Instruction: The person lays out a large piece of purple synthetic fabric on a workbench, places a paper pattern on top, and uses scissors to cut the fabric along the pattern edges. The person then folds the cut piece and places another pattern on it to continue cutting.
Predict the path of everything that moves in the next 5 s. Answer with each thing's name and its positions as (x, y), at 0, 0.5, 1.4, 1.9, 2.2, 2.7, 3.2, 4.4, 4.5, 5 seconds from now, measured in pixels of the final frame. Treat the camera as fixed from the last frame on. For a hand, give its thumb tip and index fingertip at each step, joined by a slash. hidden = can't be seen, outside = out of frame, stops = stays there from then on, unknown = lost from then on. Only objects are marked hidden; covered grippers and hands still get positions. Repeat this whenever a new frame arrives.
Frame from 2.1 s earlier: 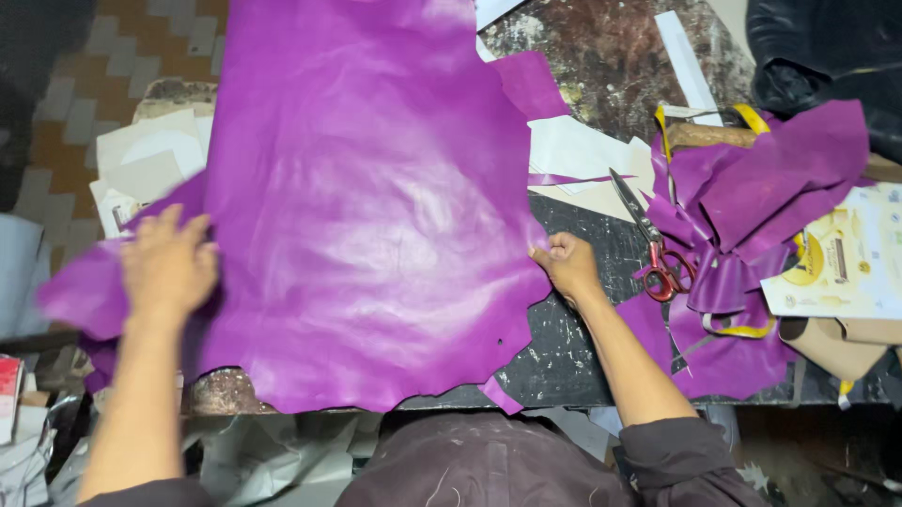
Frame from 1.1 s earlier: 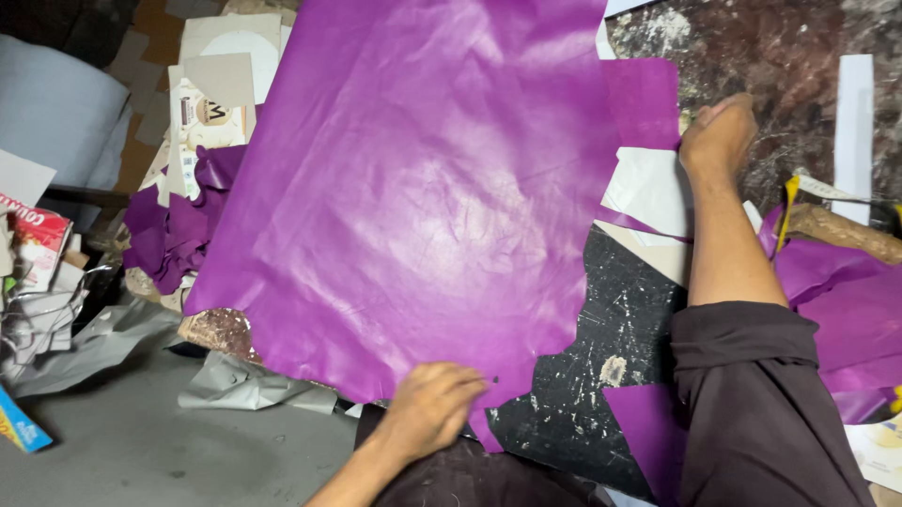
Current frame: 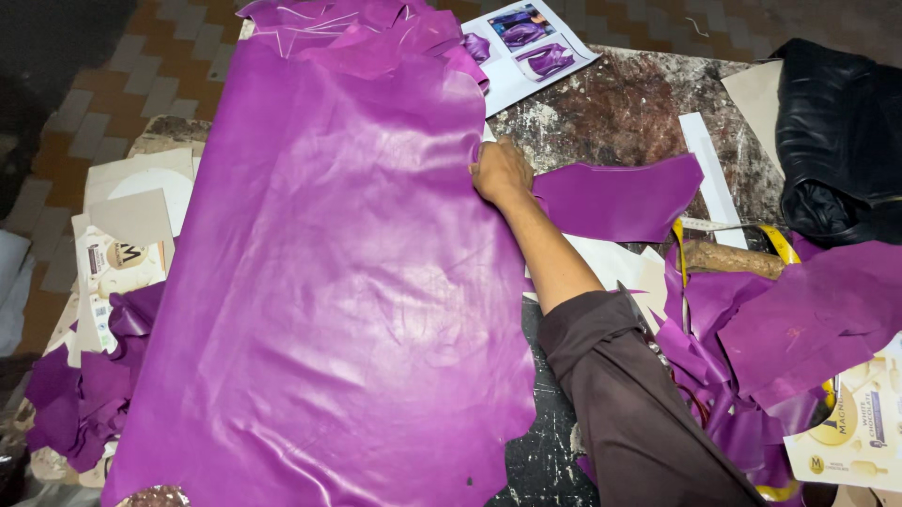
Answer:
large purple leather sheet: (338, 275) (241, 168) (385, 284) (395, 295) (382, 283) stops
curved purple pattern piece: (815, 317) (815, 317) (815, 317) (685, 444) (589, 405) (435, 343) (599, 346) (496, 397) (465, 385) (374, 418)

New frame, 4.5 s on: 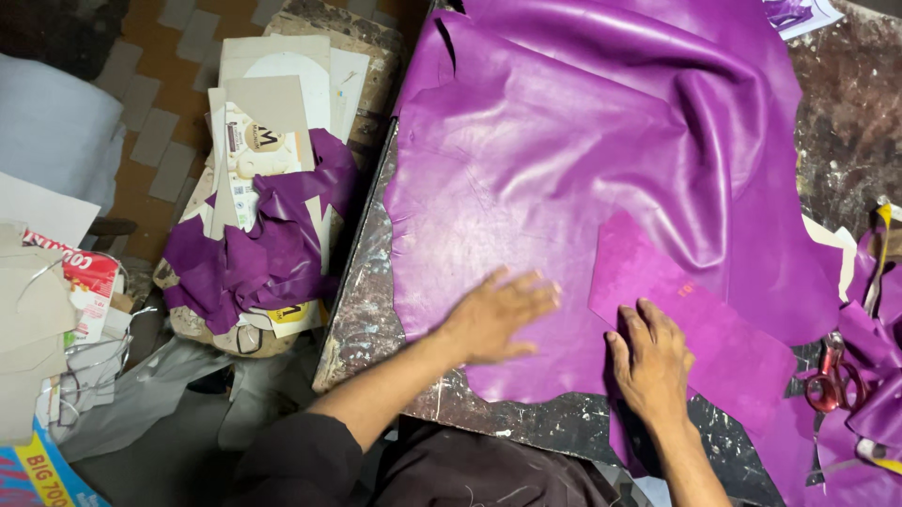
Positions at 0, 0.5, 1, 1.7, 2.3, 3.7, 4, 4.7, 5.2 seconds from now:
curved purple pattern piece: (688, 321) (596, 328) (566, 313) (568, 335) (565, 335) (538, 327) stops
red-handled scissors: (832, 359) (832, 359) (832, 359) (832, 359) (832, 359) (832, 359) (841, 349) (797, 416) (668, 483)
left hand: (540, 345)/(557, 286) (402, 255)/(389, 213) (395, 333)/(398, 315) (409, 317)/(414, 298) (414, 311)/(414, 287) (450, 334)/(440, 301) (491, 339)/(479, 295) (612, 359)/(623, 332) (623, 357)/(633, 320)
right hand: (613, 332)/(628, 304) (557, 349)/(540, 322) (579, 314)/(574, 280) (524, 354)/(517, 326) (518, 358)/(515, 327) (644, 364)/(660, 329) (831, 372)/(857, 360) (778, 454)/(756, 443) outside

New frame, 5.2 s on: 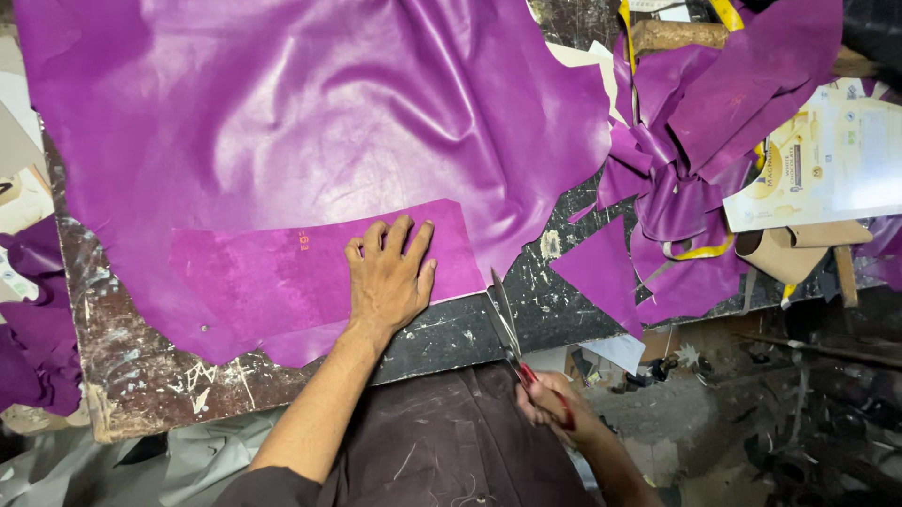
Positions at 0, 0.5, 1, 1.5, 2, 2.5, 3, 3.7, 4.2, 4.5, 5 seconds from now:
red-handled scissors: (519, 359) (509, 336) (501, 315) (500, 289) (520, 191) (484, 193) (481, 193) (461, 199) (422, 209) (384, 217) (345, 222)
left hand: (433, 263)/(427, 224) (434, 264)/(429, 226) (434, 263)/(429, 222) (437, 264)/(425, 232) (436, 265)/(413, 240) (438, 268)/(408, 247) (384, 256)/(339, 237) (334, 262)/(246, 249) (331, 259)/(247, 250) stops
right hand: (527, 380)/(522, 402) (501, 364)/(516, 387) (484, 337)/(505, 363) (487, 309)/(504, 335) (540, 217)/(566, 202) (517, 219)/(542, 190) (510, 223)/(533, 190) (483, 229)/(505, 206) (444, 241)/(464, 223) (407, 249)/(434, 229) (366, 252)/(396, 234)

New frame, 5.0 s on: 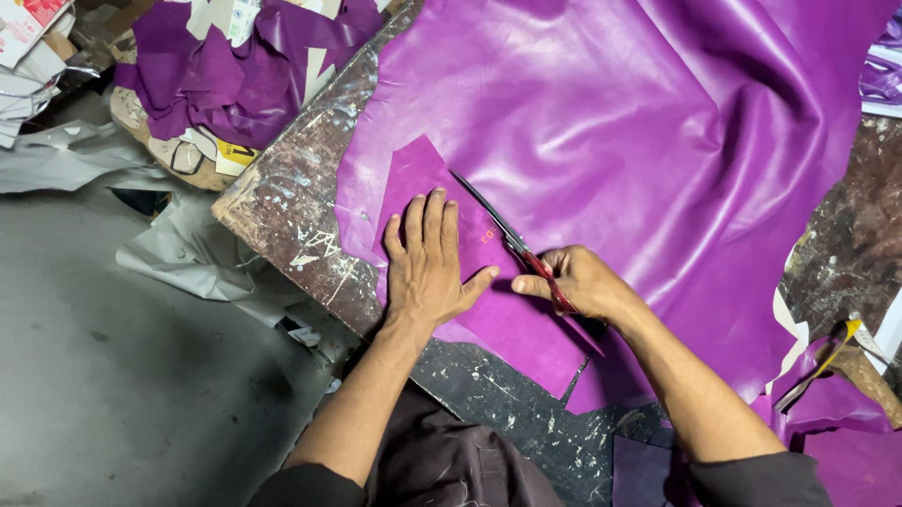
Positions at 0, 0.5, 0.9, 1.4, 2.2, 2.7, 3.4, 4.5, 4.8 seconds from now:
red-handled scissors: (521, 251) (503, 235) (494, 224) (525, 138) (508, 136) (526, 359) (369, 337) (387, 284) (385, 267)
left hand: (494, 265)/(443, 197) (488, 273)/(446, 202) (490, 273)/(449, 209) (494, 275)/(455, 218) (493, 277)/(455, 221) (422, 216)/(419, 181) (361, 264)/(367, 255) (356, 264)/(361, 255) (351, 260)/(359, 251)
right hand: (516, 288)/(546, 298) (490, 265)/(520, 279) (485, 255)/(511, 269) (557, 165)/(575, 151) (544, 164)/(566, 137) (530, 414)/(551, 412) (348, 366)/(351, 389) (368, 303)/(365, 335) (356, 285)/(350, 301)

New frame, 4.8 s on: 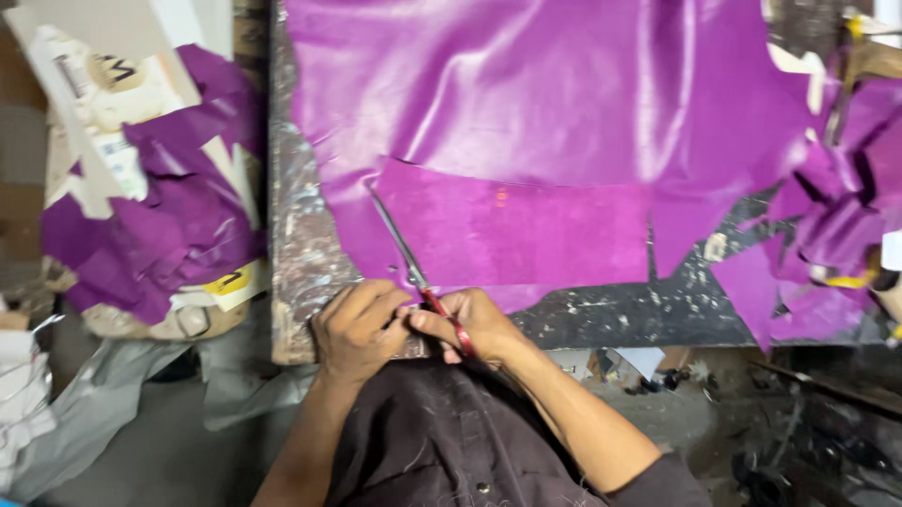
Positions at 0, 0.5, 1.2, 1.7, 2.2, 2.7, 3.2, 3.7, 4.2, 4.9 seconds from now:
curved purple pattern piece: (510, 232) (510, 232) (510, 232) (510, 232) (510, 232) (510, 232) (510, 232) (510, 232) (510, 232) (483, 230)
red-handled scissors: (423, 286) (663, 386) (638, 288) (647, 290) (615, 285) (587, 283) (558, 282) (528, 282) (495, 280) (783, 178)
narrow purple leather offcut: hidden (495, 307) (495, 307) (472, 307) (486, 308) (481, 308) (471, 303) (468, 303) (481, 307) (515, 324)
left hand: (397, 307)/(399, 296) (439, 310)/(432, 298) (548, 313)/(541, 304) (554, 290)/(554, 280) (566, 301)/(562, 293) (568, 304)/(564, 298) (567, 305)/(564, 300) (567, 306)/(564, 301) (588, 327)/(585, 323) (418, 233)/(364, 234)
right hand: (415, 320)/(419, 334) (676, 416)/(683, 425) (661, 310)/(685, 302) (673, 310)/(697, 302) (637, 307)/(660, 297) (617, 304)/(638, 294) (586, 304)/(605, 291) (555, 305)/(578, 295) (522, 304)/(547, 290) (755, 210)/(766, 228)

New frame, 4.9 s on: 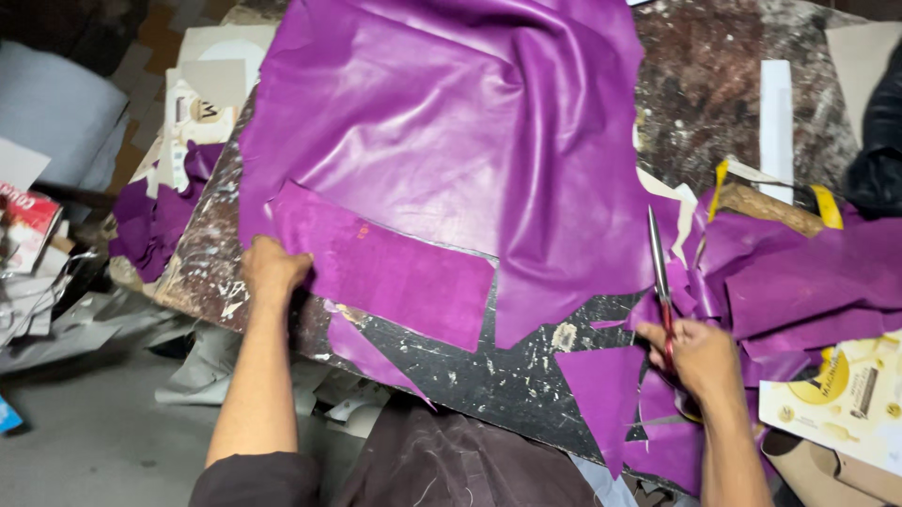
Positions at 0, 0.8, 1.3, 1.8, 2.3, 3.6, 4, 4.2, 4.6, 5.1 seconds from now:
large purple leather sheet: (451, 148) (451, 148) (451, 148) (443, 103) outside (481, 194) stops
curved purple pattern piece: (381, 270) (520, 179) outside outside hidden hidden hidden hidden hidden hidden
red-handled scissors: (662, 296) (654, 230) (654, 230) (654, 230) (654, 230) (654, 230) (654, 230) (654, 230) hidden hidden
yellow and white printed cardboard pattern: (843, 401) (843, 401) (843, 401) (843, 401) (843, 401) (843, 401) outside outside outside (891, 219)
left hand: (315, 251)/(275, 240) (500, 132)/(498, 128) (393, 25)/outside (325, 195)/(296, 145) (136, 25)/(137, 17) (577, 363)/(563, 299) (745, 441)/(801, 406) (764, 423)/(824, 403) outside (817, 231)/(852, 217)
right hand: (639, 323)/(654, 346) (597, 346)/(611, 334) (612, 321)/(620, 346) (675, 126)/(658, 119) outside (713, 448)/(711, 462) outside outside outside outside

